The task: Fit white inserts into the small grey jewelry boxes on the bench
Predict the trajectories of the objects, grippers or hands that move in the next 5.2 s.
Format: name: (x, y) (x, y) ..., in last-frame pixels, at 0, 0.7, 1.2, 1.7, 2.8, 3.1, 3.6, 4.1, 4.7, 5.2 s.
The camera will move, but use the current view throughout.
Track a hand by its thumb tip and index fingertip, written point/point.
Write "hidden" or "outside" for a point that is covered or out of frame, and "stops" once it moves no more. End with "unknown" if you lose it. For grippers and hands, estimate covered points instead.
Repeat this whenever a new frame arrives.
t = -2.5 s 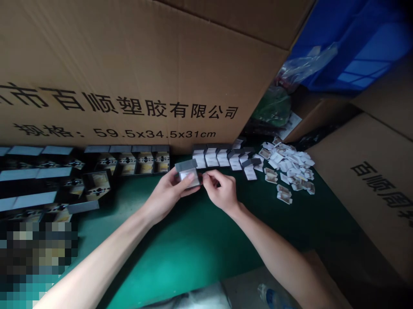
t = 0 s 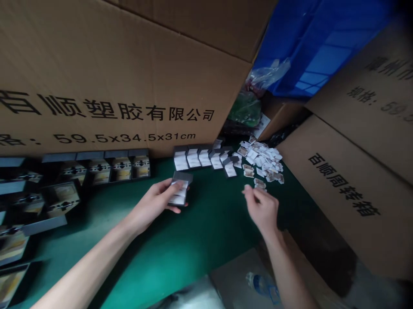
small grey hinged jewelry box: (179, 189) (179, 186) (178, 188) (178, 187) (177, 186) (177, 185) (178, 185) (176, 183) (170, 179) (169, 183)
white box insert: hidden hidden hidden hidden hidden hidden (240, 166) (206, 170) (190, 170) (191, 177)
left hand: (185, 182)/(187, 185) (184, 180)/(186, 181) (184, 181)/(186, 182) (183, 181)/(184, 182) (181, 182)/(181, 178) (180, 181)/(180, 177) (180, 179)/(179, 175) (169, 172)/(180, 174) (165, 168)/(173, 173) (173, 172)/(172, 174)
right hand: (247, 189)/(244, 201) (259, 156)/(253, 151) (255, 157)/(249, 154) (246, 146)/(241, 144) (245, 145)/(241, 144) (241, 167)/(237, 167) (238, 165)/(237, 166) (216, 169)/(208, 159) (193, 169)/(194, 167) (191, 181)/(196, 182)

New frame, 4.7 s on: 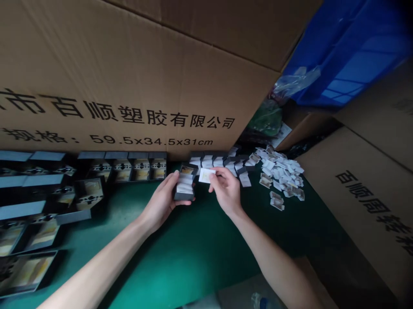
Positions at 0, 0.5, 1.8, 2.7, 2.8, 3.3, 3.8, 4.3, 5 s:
small grey hinged jewelry box: (186, 183) (184, 187) (184, 191) (189, 191) (190, 192) (194, 193) (196, 200) (195, 203) (200, 194)
white box insert: (206, 176) (207, 183) (203, 185) (199, 182) (197, 183) (196, 184) (196, 188) (196, 192) (200, 193)
left hand: (182, 172)/(189, 176) (189, 177)/(187, 178) (190, 180)/(189, 181) (195, 187)/(196, 179) (196, 188)/(197, 179) (198, 190)/(198, 181) (198, 189)/(198, 186) (195, 191)/(194, 190) (194, 190)/(194, 179)
right hand: (210, 175)/(210, 173) (207, 187)/(212, 189) (195, 190)/(198, 181) (203, 186)/(201, 180) (202, 187)/(199, 181) (199, 187)/(203, 174) (200, 187)/(196, 180) (200, 189)/(195, 182) (209, 188)/(199, 180)

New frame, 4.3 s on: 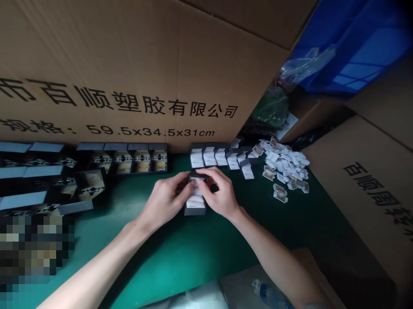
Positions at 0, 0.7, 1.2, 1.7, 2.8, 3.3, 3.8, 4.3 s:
small grey hinged jewelry box: (196, 194) (201, 186) (227, 179) (231, 177) (236, 173) stops
white box insert: (197, 184) (201, 184) (227, 176) (231, 176) (236, 171) stops
small grey hinged jewelry box: (159, 158) (159, 158) (159, 158) (159, 158) (159, 158) (159, 158) (180, 186) (180, 178)
left hand: (196, 183)/(195, 182) (194, 182)/(195, 171) (201, 195)/(186, 207) (201, 197)/(195, 205) (199, 199)/(189, 211) (194, 205)/(179, 219) (161, 169)/(162, 182) (173, 158)/(186, 170)
right hand: (200, 181)/(195, 173) (210, 180)/(199, 171) (238, 175)/(233, 168) (223, 200)/(220, 190) (219, 189)/(209, 184) (166, 183)/(161, 171) (183, 199)/(185, 201) (185, 198)/(180, 188)

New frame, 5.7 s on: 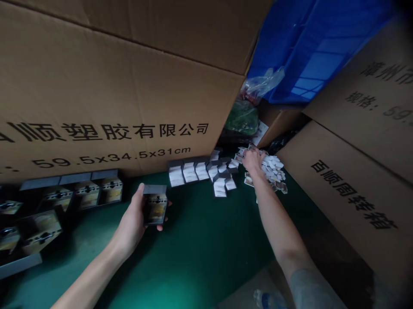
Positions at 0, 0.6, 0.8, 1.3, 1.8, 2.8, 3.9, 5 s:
small grey hinged jewelry box: (155, 204) (156, 205) (156, 206) (153, 200) (155, 197) (159, 195) (161, 198) (164, 201)
white box insert: hidden hidden (240, 159) (193, 158) (178, 188) (162, 201) stops
left hand: (148, 183)/(162, 191) (150, 184)/(163, 192) (149, 184)/(163, 193) (143, 183)/(161, 186) (133, 182)/(159, 182) (168, 208)/(159, 177) (171, 205)/(166, 184) (173, 206)/(170, 186)
right hand: (245, 156)/(242, 156) (238, 152)/(238, 155) (240, 149)/(238, 151) (206, 162)/(205, 155) (180, 188)/(182, 175) (168, 197)/(165, 198) (172, 201)/(166, 201) (172, 199)/(173, 205)

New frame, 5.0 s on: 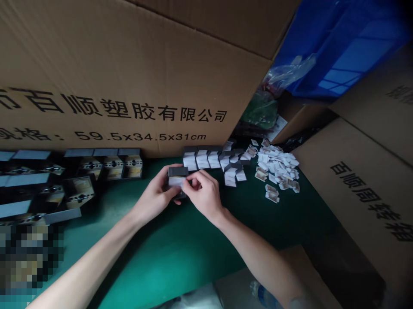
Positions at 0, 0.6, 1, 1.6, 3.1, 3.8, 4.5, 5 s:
small grey hinged jewelry box: (178, 180) (179, 184) (182, 185) stops
left hand: (186, 186)/(183, 168) (184, 189)/(186, 169) (185, 187)/(185, 169) (180, 186)/(183, 171) (189, 185)/(192, 176) (177, 186)/(182, 172) (176, 184)/(180, 172) (173, 187)/(181, 174)
right hand: (186, 180)/(186, 185) (178, 185)/(182, 171) (188, 179)/(184, 175) (189, 182)/(180, 167) (192, 181)/(184, 168) (190, 180)/(180, 167) (190, 180)/(182, 174) (190, 181)/(183, 177)

